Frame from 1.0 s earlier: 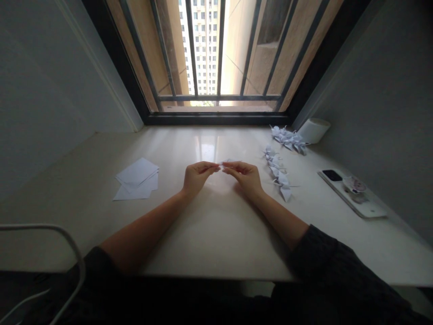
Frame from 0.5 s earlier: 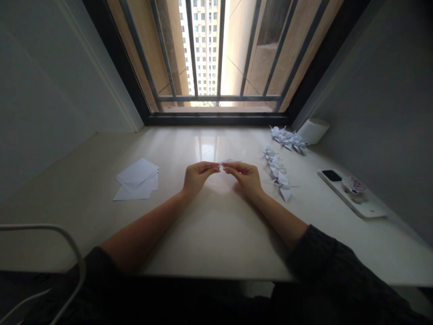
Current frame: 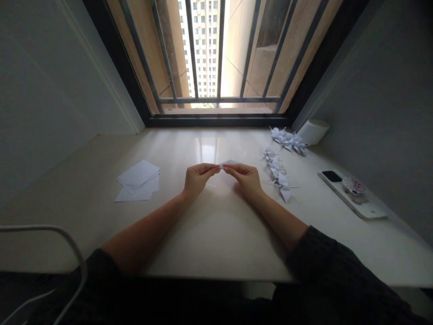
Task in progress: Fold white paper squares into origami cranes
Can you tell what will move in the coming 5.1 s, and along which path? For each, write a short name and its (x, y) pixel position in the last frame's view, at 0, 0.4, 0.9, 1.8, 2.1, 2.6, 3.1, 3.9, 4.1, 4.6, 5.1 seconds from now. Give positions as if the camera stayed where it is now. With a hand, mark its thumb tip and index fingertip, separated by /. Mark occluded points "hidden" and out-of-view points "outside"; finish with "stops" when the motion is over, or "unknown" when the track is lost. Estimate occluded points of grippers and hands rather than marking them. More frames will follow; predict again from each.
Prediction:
left hand: (220, 170)/(219, 167) (217, 169)/(216, 165) (216, 168)/(215, 161) (218, 168)/(215, 158) (221, 170)/(217, 158) (219, 168)/(220, 169) stops
right hand: (226, 170)/(224, 166) (226, 169)/(226, 165) (227, 169)/(226, 165) (229, 167)/(234, 171) (230, 167)/(236, 170) (229, 167)/(237, 171) (230, 166)/(242, 173) (231, 166)/(241, 171) (230, 166)/(241, 166) (228, 167)/(242, 166) (233, 164)/(241, 156)

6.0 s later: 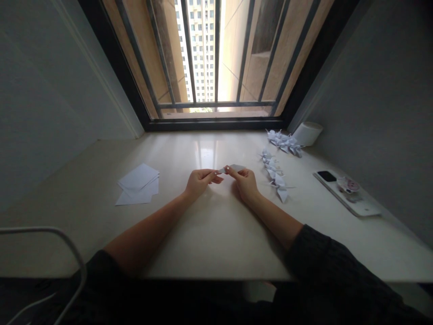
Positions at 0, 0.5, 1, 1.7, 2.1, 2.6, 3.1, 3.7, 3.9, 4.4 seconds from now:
partly folded white paper crane: (231, 169) (232, 167) (220, 166) (218, 169) (219, 169) (218, 168) (219, 168) (219, 168) (218, 167) (221, 170)
right hand: (227, 168)/(226, 171) (226, 168)/(226, 167) (222, 172)/(220, 173) stops

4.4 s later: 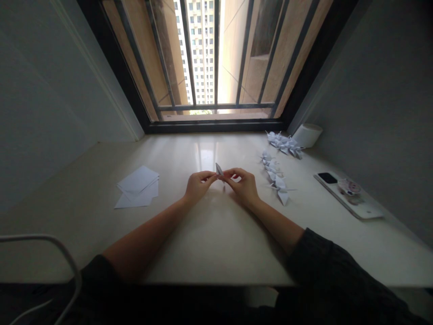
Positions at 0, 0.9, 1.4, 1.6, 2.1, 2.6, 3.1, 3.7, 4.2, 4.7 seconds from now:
left hand: (219, 176)/(220, 177) (218, 175)/(214, 166) (219, 174)/(220, 176) (217, 172)/(218, 175) (214, 169)/(215, 177) (214, 169)/(215, 177) (214, 170)/(217, 180) (216, 171)/(218, 180) (217, 173)/(219, 182) (217, 172)/(220, 175)

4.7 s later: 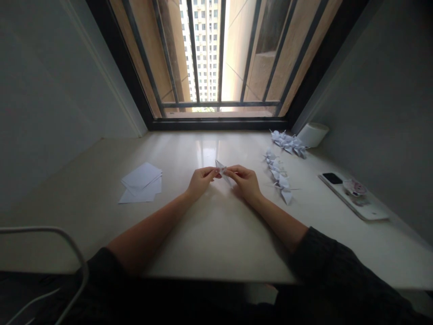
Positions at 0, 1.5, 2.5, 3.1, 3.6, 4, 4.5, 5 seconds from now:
partly folded white paper crane: (222, 170) (222, 172) (217, 171) (220, 168) (217, 168) (218, 166) (218, 155) (216, 156)
left hand: (220, 170)/(223, 173) (220, 169)/(222, 173) (213, 164)/(217, 166) (220, 169)/(222, 175) (218, 168)/(218, 172) (217, 167)/(218, 172) (219, 149)/(219, 154) (214, 151)/(216, 154)
right hand: (225, 173)/(225, 172) (226, 170)/(223, 169) (221, 173)/(219, 175) (224, 169)/(220, 170) (221, 170)/(219, 171) (224, 168)/(222, 171) (221, 160)/(216, 158) (217, 160)/(214, 156)

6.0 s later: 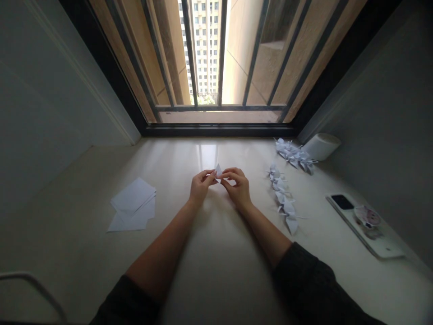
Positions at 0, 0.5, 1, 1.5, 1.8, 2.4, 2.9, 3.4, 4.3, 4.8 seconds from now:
right hand: (220, 179)/(218, 177) (221, 175)/(221, 173) (222, 174)/(222, 173) (220, 176)/(220, 175) (219, 176)/(220, 175) (219, 177)/(218, 172) (218, 178)/(219, 170) (218, 178)/(219, 168) (225, 173)/(222, 173) (223, 178)/(218, 174)

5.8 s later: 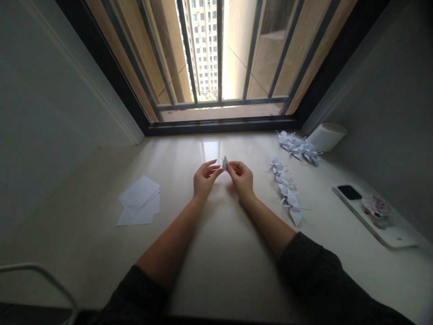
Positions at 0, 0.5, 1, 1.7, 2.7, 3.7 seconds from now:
left hand: (223, 170)/(217, 161) (219, 169)/(217, 165) (218, 169)/(217, 167) (218, 169)/(217, 167) (226, 173)/(224, 168) (229, 176)/(228, 180)

